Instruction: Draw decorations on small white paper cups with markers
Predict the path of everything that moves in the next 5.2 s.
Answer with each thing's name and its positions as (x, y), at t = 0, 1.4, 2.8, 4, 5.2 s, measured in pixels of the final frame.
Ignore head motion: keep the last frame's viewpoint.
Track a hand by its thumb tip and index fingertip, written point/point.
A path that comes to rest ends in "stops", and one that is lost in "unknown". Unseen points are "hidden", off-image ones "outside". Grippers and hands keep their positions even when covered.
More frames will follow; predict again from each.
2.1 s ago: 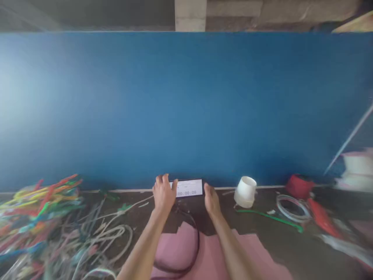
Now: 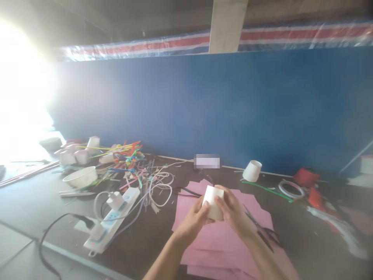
white paper cup: (213, 202) (204, 198) (203, 197) (207, 194) (209, 196)
white marker with pink band: hidden hidden (151, 135) (234, 199) (234, 200)
slim white pen: hidden hidden (144, 139) (242, 181) (242, 181)
left hand: (206, 200)/(214, 194) (197, 186)/(206, 188) (195, 186)/(202, 186) (202, 184)/(211, 184) (206, 186)/(212, 184)
right hand: (215, 196)/(215, 188) (175, 169)/(173, 171) (139, 150)/(146, 150) (225, 190)/(220, 186) (222, 192)/(220, 192)

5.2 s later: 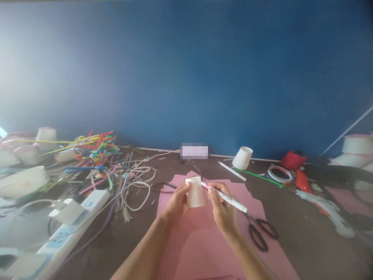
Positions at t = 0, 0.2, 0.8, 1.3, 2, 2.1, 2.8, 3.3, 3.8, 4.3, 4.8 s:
white paper cup: (195, 192) (196, 192) (196, 193) (197, 193) (196, 191) (196, 192) (197, 192) (195, 190) (192, 185) (190, 183) (178, 177)
white marker with pink band: (225, 197) (225, 197) (226, 198) (226, 198) (228, 200) (228, 200) (227, 200) (227, 197) (217, 189) (204, 165) (204, 165)
left hand: (191, 182)/(198, 178) (192, 183)/(199, 178) (192, 183)/(200, 178) (192, 183)/(200, 179) (191, 183)/(199, 177) (192, 183)/(199, 178) (191, 183)/(199, 179) (190, 181)/(197, 176) (187, 178)/(195, 174) (184, 175)/(192, 172) (169, 172)/(178, 169)
right hand: (210, 188)/(208, 188) (211, 188)/(209, 188) (211, 188)/(208, 188) (211, 188)/(208, 188) (212, 190)/(208, 187) (212, 190)/(208, 188) (211, 190)/(208, 189) (214, 188)/(209, 192) (214, 181)/(214, 172) (214, 188)/(211, 175) (197, 202)/(196, 199)

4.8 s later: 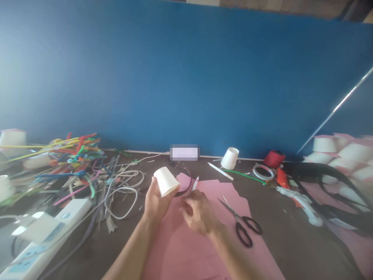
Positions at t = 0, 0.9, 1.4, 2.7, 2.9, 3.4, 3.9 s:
white paper cup: (167, 181) (170, 188) (175, 189) (180, 192) (181, 194) (180, 194) (184, 194)
left hand: (157, 177)/(167, 173) (156, 181)/(174, 177) (164, 183)/(181, 181) (176, 191)/(181, 185) (179, 192)/(182, 183) (179, 193)/(183, 183) (184, 192)/(188, 184)
right hand: (186, 206)/(185, 203) (180, 187)/(175, 178) (186, 185)/(187, 174) (196, 186)/(196, 181) (197, 187)/(195, 182) (190, 190)/(202, 171) (217, 176)/(211, 175)

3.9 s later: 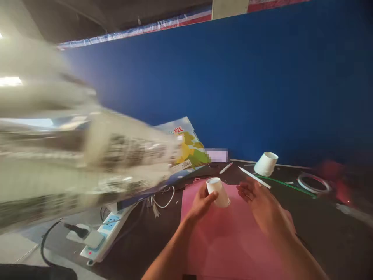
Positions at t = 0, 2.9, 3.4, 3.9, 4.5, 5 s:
white paper cup: (219, 192) hidden (232, 206) (239, 217) (236, 213) (238, 215)
white marker with teal band: hidden (169, 226) (161, 212) (174, 215) (174, 215) (141, 229)
white marker with pink band and dark tip: hidden (169, 232) (160, 237) (150, 241) stops
colorful craft paper pack: (178, 152) (178, 152) (178, 152) (188, 187) (171, 191) (171, 190)
right hand: (254, 180)/(246, 177) (182, 225)/(182, 224) (173, 214)/(172, 211) (211, 177)/(218, 177) (204, 170)/(207, 172) (153, 245)/(152, 236)

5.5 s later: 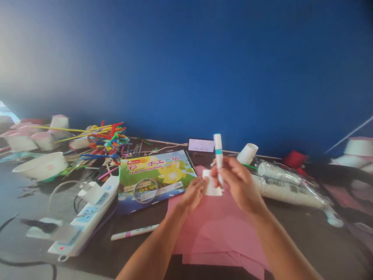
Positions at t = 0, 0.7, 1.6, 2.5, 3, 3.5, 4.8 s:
white paper cup: (211, 183) (202, 181) (218, 207) hidden hidden hidden (216, 187)
white marker with teal band: (219, 159) (230, 187) (230, 181) (239, 189) (233, 179) (285, 192) (243, 200)
left hand: (207, 177)/(212, 179) (196, 171)/(209, 172) (220, 195)/(228, 201) unknown
right hand: (218, 169)/(211, 162) (230, 181)/(224, 180) (227, 179)/(221, 185) (240, 178)/(237, 188) (233, 178)/(228, 192) (309, 182)/(290, 187) (230, 191)/(225, 182)

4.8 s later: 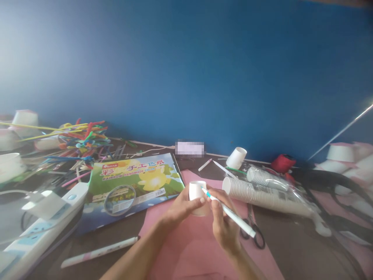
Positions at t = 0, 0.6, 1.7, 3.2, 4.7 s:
white marker with teal band: (228, 212) (232, 207) (231, 209) (230, 210) (233, 206)
right hand: (214, 202)/(208, 192) (219, 198)/(213, 192) (217, 199)/(213, 192) (214, 199)/(212, 196) (219, 195)/(215, 195)

